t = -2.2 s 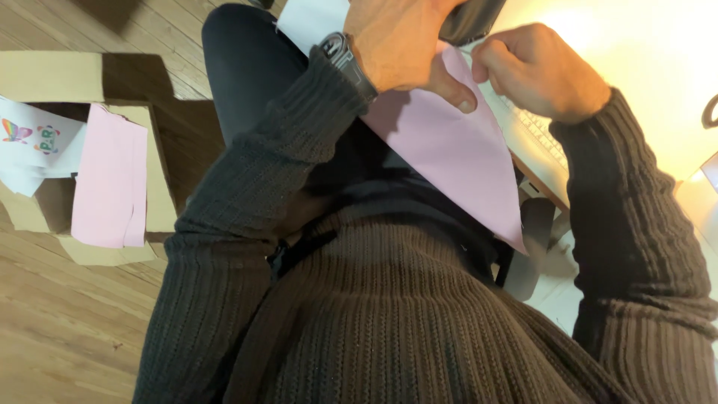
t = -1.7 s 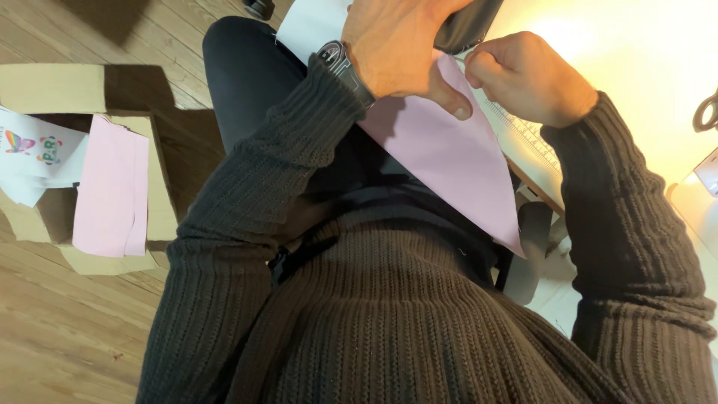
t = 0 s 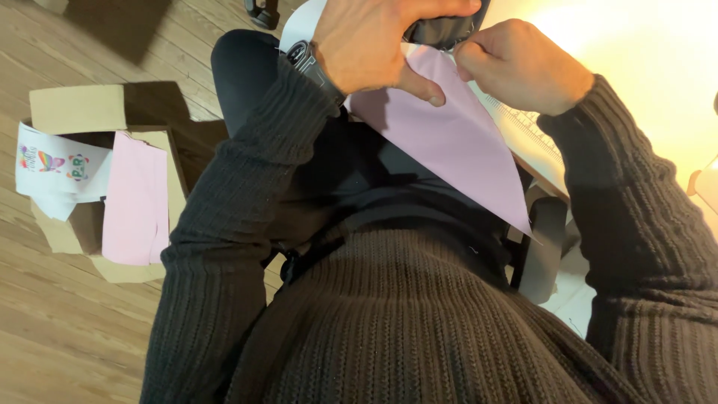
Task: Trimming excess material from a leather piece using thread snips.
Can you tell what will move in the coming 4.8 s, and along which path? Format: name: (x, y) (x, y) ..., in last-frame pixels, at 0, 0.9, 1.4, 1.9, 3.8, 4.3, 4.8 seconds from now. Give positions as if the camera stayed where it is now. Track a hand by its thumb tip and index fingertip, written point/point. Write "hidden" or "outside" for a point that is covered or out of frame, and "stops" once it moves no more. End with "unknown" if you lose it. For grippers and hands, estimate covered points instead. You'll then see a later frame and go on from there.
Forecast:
left hand: (433, 98)/(464, 1) (443, 99)/(443, 7) (445, 97)/(436, 9) (448, 100)/(436, 9) (451, 98)/(431, 16) (448, 101)/(431, 13) (448, 103)/(428, 19)
right hand: (464, 52)/(468, 81) (470, 51)/(474, 80) (483, 47)/(480, 81) (478, 51)/(476, 79) (483, 44)/(481, 76) (471, 50)/(473, 71) (474, 47)/(473, 73)

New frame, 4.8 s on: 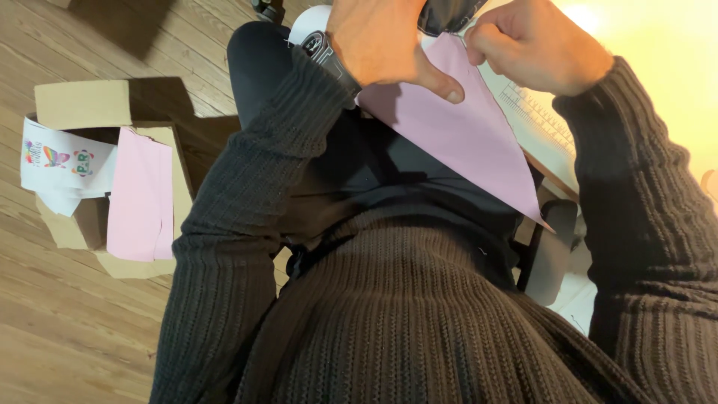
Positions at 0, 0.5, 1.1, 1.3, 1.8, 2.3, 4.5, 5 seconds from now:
pink, white and black leather piece: (447, 117) (447, 118) (447, 119) (446, 119) (422, 118) (422, 115) (427, 140) (427, 139)
blue-handled thread snips: (463, 34) (469, 39) (467, 43) (462, 41) (481, 97) (487, 73) (501, 66) (502, 70)
left hand: (454, 94)/(434, 6) (453, 94)/(436, 5) (455, 99)/(430, 22) (452, 100)/(430, 20) (437, 93)/outside (443, 46)/outside unknown
right hand: (482, 35)/(480, 63) (484, 41)/(478, 71) (486, 35)/(483, 74) (483, 38)/(478, 71) (489, 74)/(470, 95) (480, 73)/(481, 60) (525, 57)/(477, 83) (525, 59)/(481, 81)

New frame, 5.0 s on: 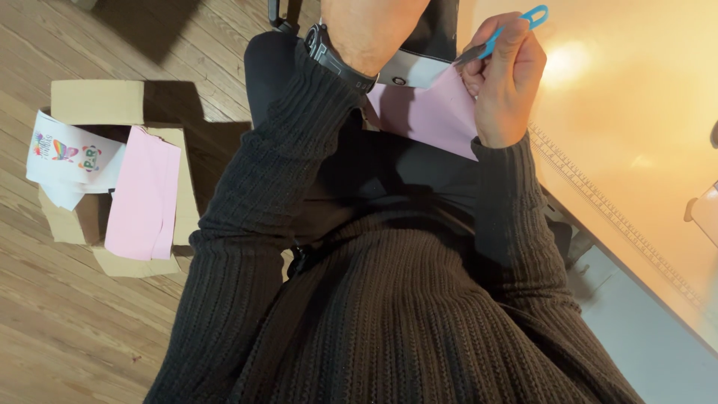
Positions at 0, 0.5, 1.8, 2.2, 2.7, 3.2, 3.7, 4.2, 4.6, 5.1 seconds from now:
pink, white and black leather piece: (422, 103) (424, 98) (423, 81) (421, 74) (419, 75) (424, 57) (430, 59) (432, 57) (436, 59) (434, 64)
blue-handled thread snips: (499, 39) (507, 33) (503, 37) (506, 29) (496, 32) (531, 19) (521, 10) (519, 11) (520, 15) (513, 20)
left hand: (406, 4)/outside (407, 19)/outside (401, 16)/(374, 11) (388, 7)/outside (384, 3)/(358, 0) outside/(374, 13) outside outside/(376, 1) outside/(381, 8) outside/(382, 13)
right hand: (522, 29)/(477, 51) (535, 28)/(484, 48) (532, 18)/(481, 44) (528, 18)/(482, 43) (515, 19)/(473, 46) (578, 23)/(503, 29) outside/(505, 15) outside/(499, 9) outside/(498, 22) outside/(488, 40)

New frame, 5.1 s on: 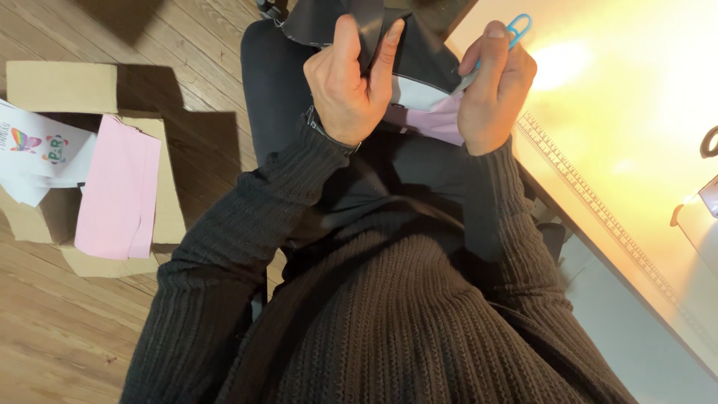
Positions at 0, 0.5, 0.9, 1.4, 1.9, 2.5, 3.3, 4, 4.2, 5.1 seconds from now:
pink, white and black leather piece: (417, 92) (413, 91) (414, 94) (416, 97) (410, 92) (415, 94) (419, 89) (447, 99) (444, 66) (440, 25)
blue-handled thread snips: (494, 54) (489, 57) (482, 57) (481, 52) (487, 42) (491, 38) (496, 34) (524, 65) (522, 64) (486, 100)
left hand: (395, 28)/(366, 43) (391, 24)/(366, 40) (386, 25)/(362, 37) (388, 33)/(360, 59) (375, 29)/(350, 24) (383, 36)/(361, 58) (381, 30)/(353, 12) (454, 108)/(459, 56) (453, 123)/(441, 97) (429, 133)/(425, 116)
right hand: (503, 32)/(470, 70) (505, 32)/(463, 73) (501, 25)/(460, 71) (500, 14)/(463, 68) (513, 19)/(465, 59) (509, 17)/(468, 61) (515, 15)/(472, 52) (568, 35)/(502, 63) (560, 35)/(501, 70) (510, 84)/(451, 82)

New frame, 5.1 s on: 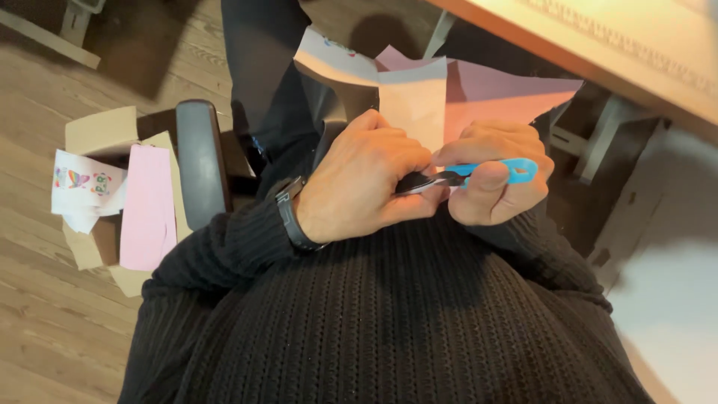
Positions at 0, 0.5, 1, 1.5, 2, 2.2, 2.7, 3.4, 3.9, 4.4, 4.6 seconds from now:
pink, white and black leather piece: (413, 107) (416, 105) (409, 121) (406, 122) (396, 109) (393, 103) (390, 100) (388, 102) (392, 103) stops
blue-handled thread snips: (477, 174) (466, 144) (488, 154) (463, 160) (448, 159) (444, 159) (445, 159) (445, 162) (462, 156) (456, 164) (457, 164)
left hand: (435, 204)/(427, 186) (409, 204)/(403, 193) (394, 206)/(392, 200) (393, 211)/(388, 207) (391, 216)/(393, 207) (392, 217)/(395, 204) (399, 219)/(397, 209) (398, 220)/(391, 209) (396, 214)/(393, 205) stops
right hand: (493, 165)/(441, 155) (488, 121)/(445, 161) (519, 138)/(453, 166) (468, 155)/(443, 156) (443, 184)/(428, 161) (444, 184)/(430, 168) (450, 178)/(432, 170) (445, 190)/(431, 174) (450, 182)/(440, 166) (451, 193)/(437, 170) (454, 192)/(438, 171)

